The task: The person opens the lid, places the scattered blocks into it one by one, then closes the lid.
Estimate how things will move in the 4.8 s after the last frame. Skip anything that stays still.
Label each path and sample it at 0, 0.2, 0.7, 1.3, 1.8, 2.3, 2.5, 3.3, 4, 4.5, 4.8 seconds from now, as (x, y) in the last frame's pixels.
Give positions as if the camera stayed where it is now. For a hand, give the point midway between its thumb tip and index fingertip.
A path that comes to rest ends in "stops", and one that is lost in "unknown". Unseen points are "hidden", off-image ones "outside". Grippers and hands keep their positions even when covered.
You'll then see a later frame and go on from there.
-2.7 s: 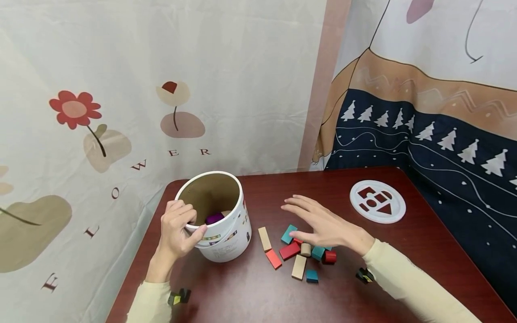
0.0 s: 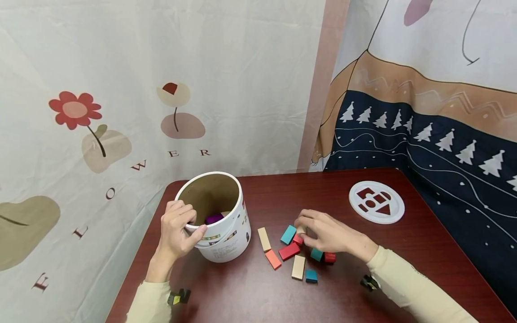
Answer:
natural wood cylinder block: (301, 231) (298, 223) (285, 209) (258, 195) (234, 190) (213, 193) (208, 193) hidden hidden hidden hidden
right hand: (292, 235) (289, 228) (276, 214) (250, 199) (224, 192) (203, 194) (198, 194) (193, 193) (195, 197) (218, 202) (238, 207)

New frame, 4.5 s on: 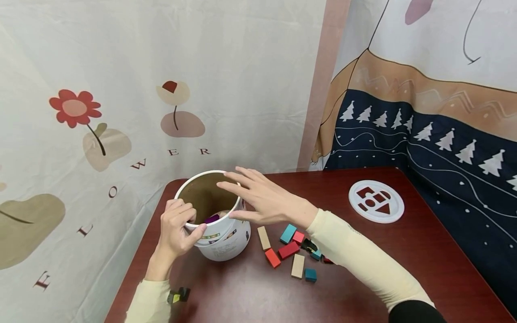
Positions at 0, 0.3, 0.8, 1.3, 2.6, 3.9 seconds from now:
right hand: (217, 201) (237, 206) (267, 215) (290, 231) (304, 258) (301, 250)

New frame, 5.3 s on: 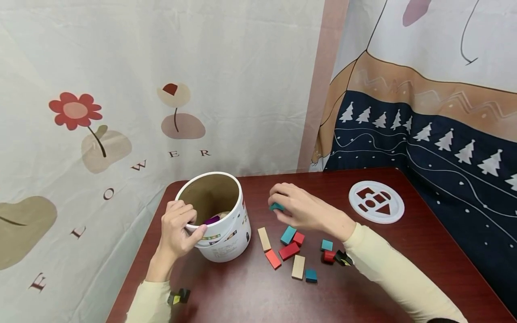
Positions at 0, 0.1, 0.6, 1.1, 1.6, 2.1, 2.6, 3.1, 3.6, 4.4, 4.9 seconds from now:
teal rectangular block: (277, 207) (273, 205) (252, 191) (230, 180) (211, 180) (211, 200) hidden hidden hidden hidden hidden
right hand: (267, 211) (263, 209) (240, 194) (219, 183) (200, 183) (195, 187) (192, 190) (191, 192) (202, 196) (260, 210) (286, 228)

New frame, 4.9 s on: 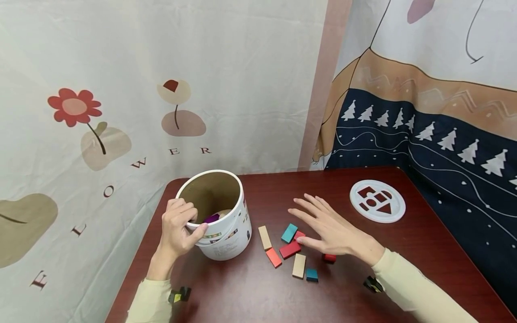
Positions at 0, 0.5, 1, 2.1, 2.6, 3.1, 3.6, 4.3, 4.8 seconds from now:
red cylinder block: (330, 257) (330, 257) (330, 257) (329, 258) (323, 246) (307, 231) (285, 217) (251, 200) (226, 190)
right hand: (287, 227) (309, 249) (315, 258) (318, 261) (311, 249) (295, 234) (275, 220) (238, 203) (214, 193)

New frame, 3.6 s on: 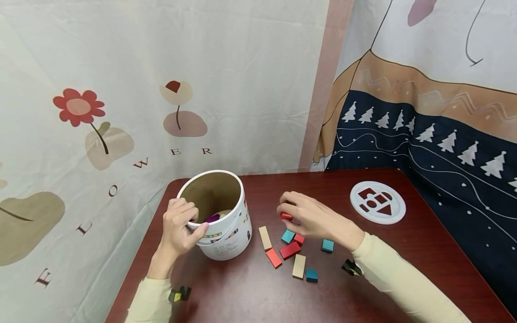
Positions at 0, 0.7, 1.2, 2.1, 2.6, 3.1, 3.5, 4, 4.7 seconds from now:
red cylinder block: (286, 216) (251, 199) (227, 189) (210, 188) hidden hidden hidden hidden hidden
right hand: (276, 220) (238, 203) (215, 193) (198, 191) (192, 192) (191, 191) unknown

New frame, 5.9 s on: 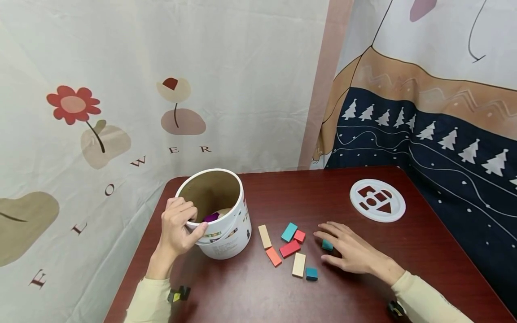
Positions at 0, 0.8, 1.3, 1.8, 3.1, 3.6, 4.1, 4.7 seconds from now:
teal cube block: (327, 245) (326, 248) (327, 246) (311, 224) (238, 195) (220, 192) (211, 192) hidden
right hand: (312, 248) (317, 253) (316, 250) (300, 228) (226, 199) (209, 194) (198, 195) (190, 196)

